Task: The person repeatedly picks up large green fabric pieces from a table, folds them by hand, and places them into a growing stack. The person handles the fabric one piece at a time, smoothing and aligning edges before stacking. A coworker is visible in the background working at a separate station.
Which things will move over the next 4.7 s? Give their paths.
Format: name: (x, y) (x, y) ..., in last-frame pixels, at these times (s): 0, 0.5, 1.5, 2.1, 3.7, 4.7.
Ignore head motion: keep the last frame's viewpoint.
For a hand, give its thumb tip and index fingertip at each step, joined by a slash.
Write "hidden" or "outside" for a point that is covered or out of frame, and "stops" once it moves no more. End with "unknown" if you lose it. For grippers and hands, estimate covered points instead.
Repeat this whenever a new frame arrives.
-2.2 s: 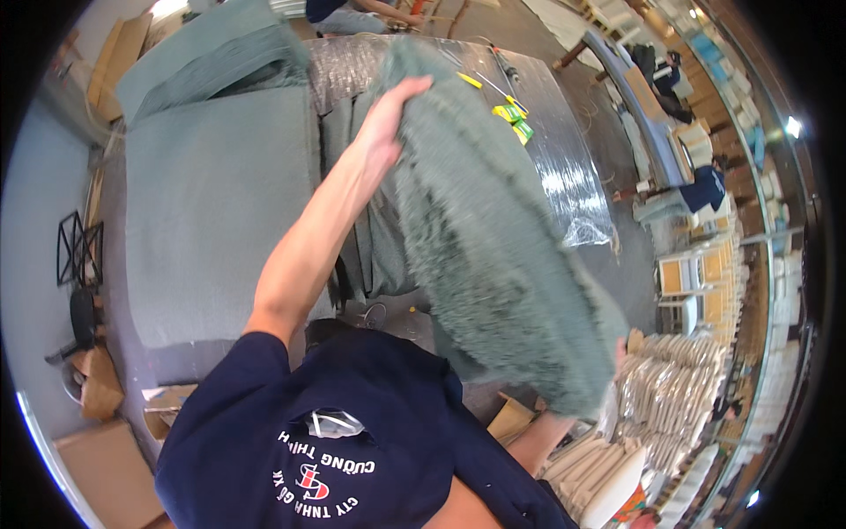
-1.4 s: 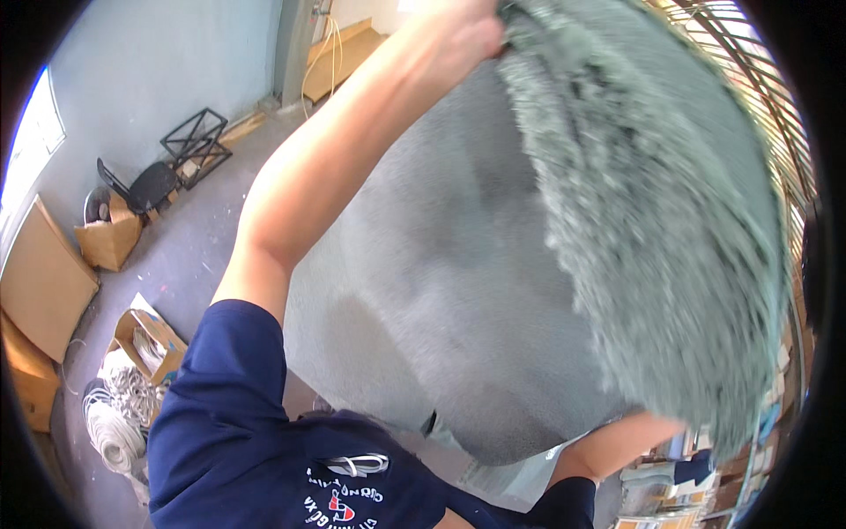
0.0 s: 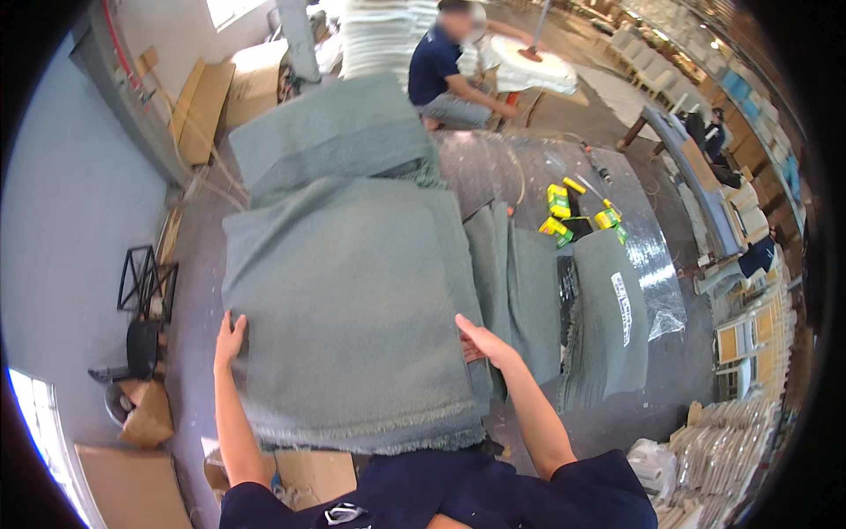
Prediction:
bundle of green fabric with frayed edge: (350, 315) (360, 312) (362, 304) stops
left hand: (242, 317)/(223, 308) (258, 291)/(242, 301) (295, 262)/(285, 235) stops
right hand: (458, 319)/(452, 345) (435, 250)/(445, 262) (436, 239)/(458, 242) stops

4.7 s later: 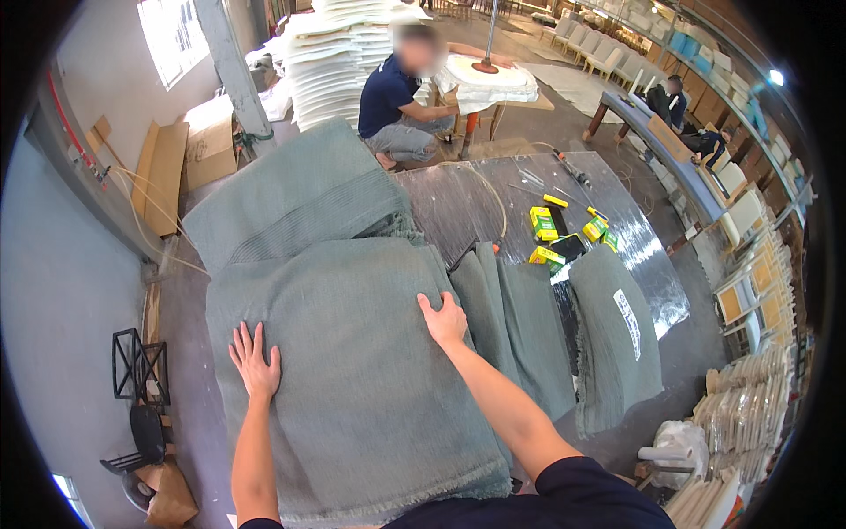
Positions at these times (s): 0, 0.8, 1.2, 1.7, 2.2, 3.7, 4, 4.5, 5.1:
bundle of green fabric with frayed edge: (354, 377) (355, 378) (353, 376) (354, 374) (357, 377) (359, 394) stops
right hand: (422, 297)/(445, 295) (422, 297)/(444, 297) (422, 297)/(444, 297) (421, 298)/(443, 297) (430, 317)/(450, 305) (490, 464)/(503, 448) (487, 462)/(499, 450) (590, 406)/(619, 382) (678, 347)/(678, 336)

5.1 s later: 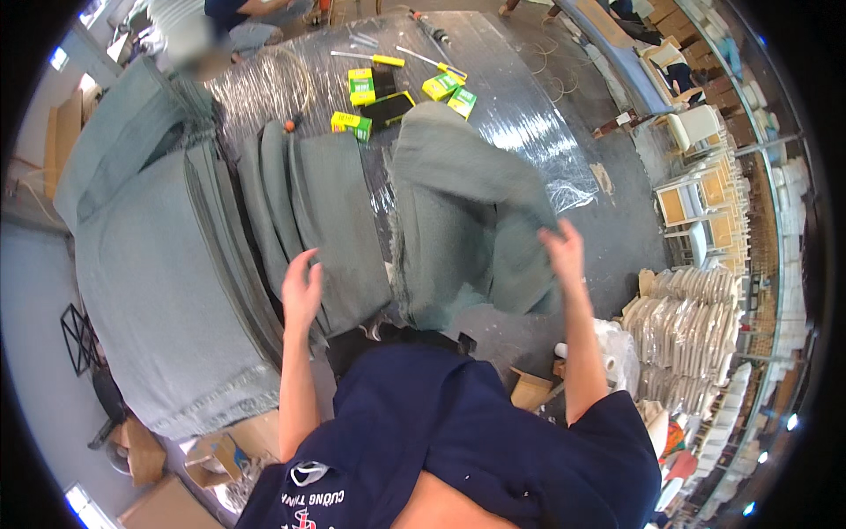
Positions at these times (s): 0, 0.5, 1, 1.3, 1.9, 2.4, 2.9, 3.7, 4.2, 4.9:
green fabric bundle with white label: (469, 218) (475, 210) (467, 210) (467, 205) (450, 209) (456, 213) (451, 235) (330, 152) (99, 84) (160, 308)
left hand: (319, 269)/(315, 253) (395, 284)/(387, 273) (418, 305)/(410, 312) (456, 282)/(445, 293) (494, 246)/(498, 263) (394, 211)/(429, 208) (383, 192)/(404, 199) (179, 393)/(270, 126) unknown
right hand: (542, 235)/(544, 220) (556, 196)/(553, 196) (545, 204)/(543, 202) (539, 212)/(539, 205) (494, 275)/(511, 223) (511, 320)/(508, 290) (506, 338)/(486, 311) (723, 368)/(760, 333) unknown

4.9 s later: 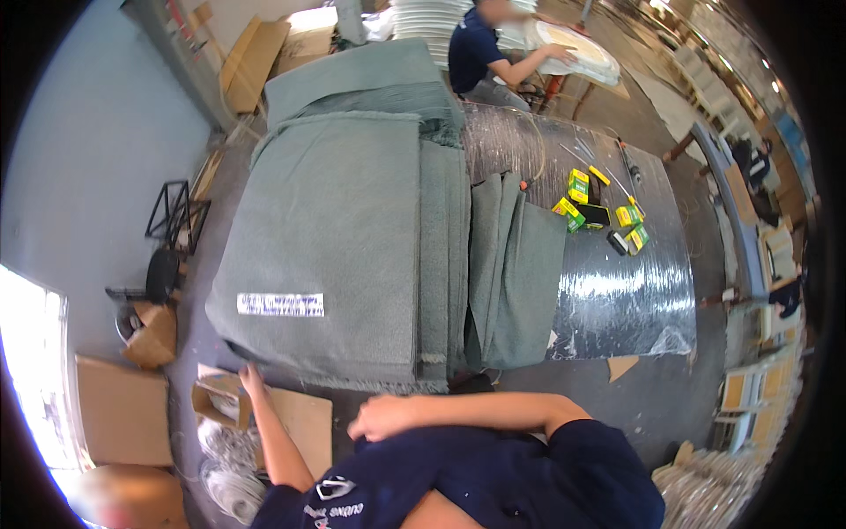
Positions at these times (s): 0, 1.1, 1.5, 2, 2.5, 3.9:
green fabric bundle with white label: (330, 245) (355, 244) stops
loose green fabric piece: (513, 275) (513, 275) (513, 272) (549, 272) (514, 293) (395, 63)
left hand: (256, 354)/(257, 356) (371, 388)/(373, 414) (492, 291)/(490, 282) (554, 322)/(542, 309) (466, 385)/(462, 375) unknown
right hand: (371, 418)/(361, 411) (489, 266)/(494, 266) (529, 303)/(538, 303) (551, 328)/(540, 324) (555, 278)/(570, 272) outside/(511, 6)

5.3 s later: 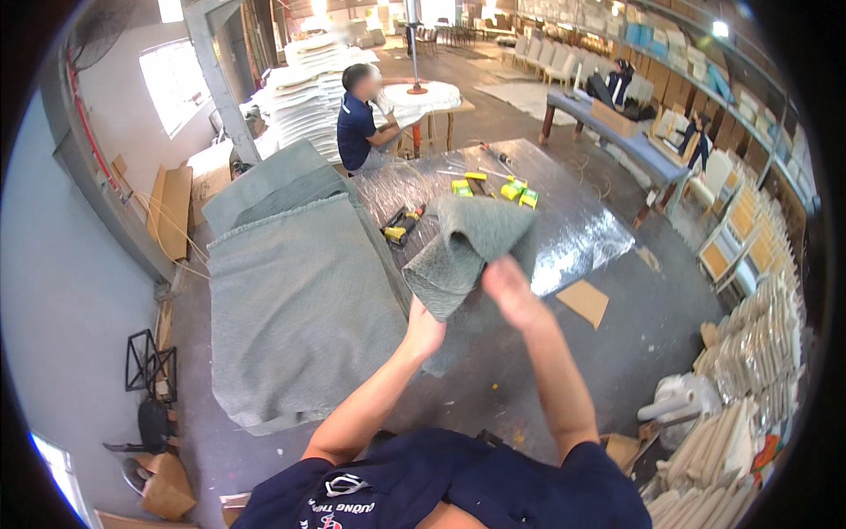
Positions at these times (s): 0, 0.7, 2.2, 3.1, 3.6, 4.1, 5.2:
loose green fabric piece: (463, 251) (471, 232) (186, 317) (257, 313) (284, 319) (273, 318) (261, 278)
left hand: (450, 287)/(443, 259) (480, 302)/(485, 282) (106, 230)/(97, 195) (118, 287)/(119, 295) (255, 339)/(249, 316) (231, 369)/(232, 343) (220, 221)/(225, 214)
right hand: (481, 264)/(463, 251) (538, 259)/(521, 245) (311, 409)/(310, 388) (345, 150)/(352, 151) (316, 287)/(316, 269) (327, 283)/(333, 266) (232, 264)/(236, 262)

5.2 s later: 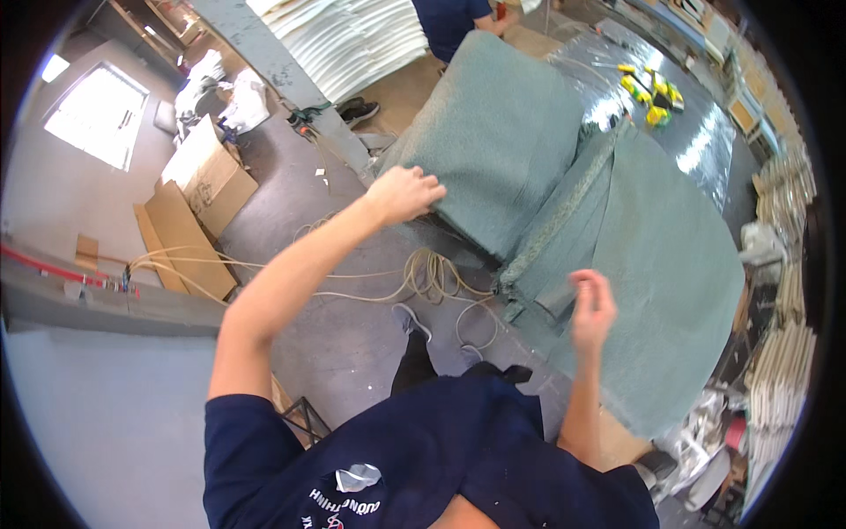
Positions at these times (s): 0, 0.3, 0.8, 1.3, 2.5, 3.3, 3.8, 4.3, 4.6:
thick stack of green fabric sheets: (492, 139) (490, 138) (481, 137) (486, 137) (489, 131) (476, 125) (461, 110) (436, 134) (424, 131)
left hand: (425, 212)/(436, 193) (440, 194)/(445, 176) (445, 201)/(451, 182) (447, 204)/(449, 186) (442, 231)/(460, 203) (410, 92)/(421, 95) (386, 38)/(402, 47) (288, 135)/(302, 137) (248, 110)/(270, 104)
right hand: (586, 283)/(581, 275) (418, 267)/(414, 255) (434, 225)/(439, 220) (436, 231)/(437, 225) (519, 256)/(519, 235) (379, 134)/(399, 101) (438, 235)/(428, 229) (519, 236)/(506, 221) (518, 125)/(531, 119)

